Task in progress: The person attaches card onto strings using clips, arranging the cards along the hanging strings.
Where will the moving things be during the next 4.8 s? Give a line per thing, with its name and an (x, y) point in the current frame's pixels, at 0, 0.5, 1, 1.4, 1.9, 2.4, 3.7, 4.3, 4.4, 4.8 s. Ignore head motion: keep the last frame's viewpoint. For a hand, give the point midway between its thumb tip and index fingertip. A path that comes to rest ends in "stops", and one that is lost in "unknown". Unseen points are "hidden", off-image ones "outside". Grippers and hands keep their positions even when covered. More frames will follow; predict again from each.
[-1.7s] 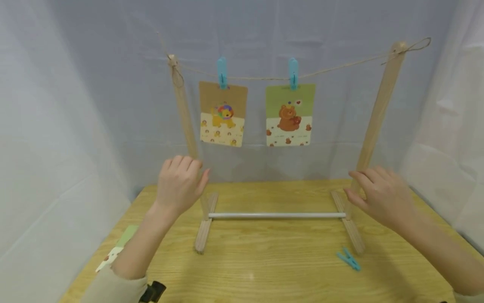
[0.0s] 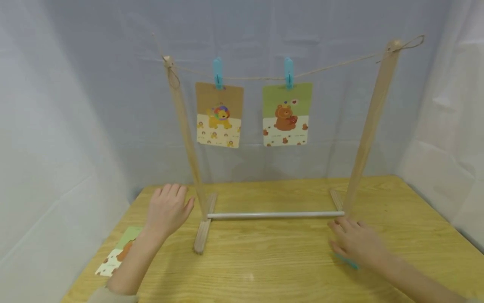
blue clothespin: (349, 262) hidden hidden hidden hidden hidden hidden hidden hidden (324, 234)
left hand: (184, 193) (185, 193) (186, 193) (187, 192) (187, 192) (188, 191) (173, 195) (166, 197) (165, 197) (162, 201)
right hand: (320, 229) (314, 237) (321, 248) (324, 248) (328, 248) (329, 248) (316, 232) (313, 229) (313, 229) (314, 225)

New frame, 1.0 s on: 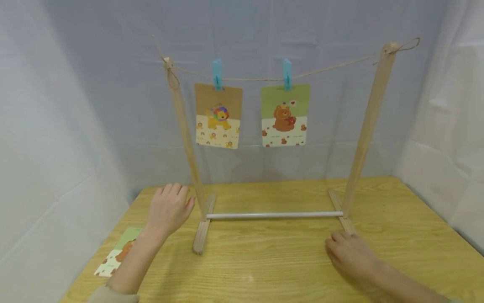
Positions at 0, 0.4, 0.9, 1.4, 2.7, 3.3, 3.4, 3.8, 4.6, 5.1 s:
left hand: (185, 193) (186, 193) (186, 192) (187, 192) (172, 196) (165, 197) (164, 198) (161, 202) (151, 211) (147, 221)
right hand: (320, 248) (323, 248) (327, 248) (328, 248) (315, 232) (312, 229) (312, 229) (312, 225) stops

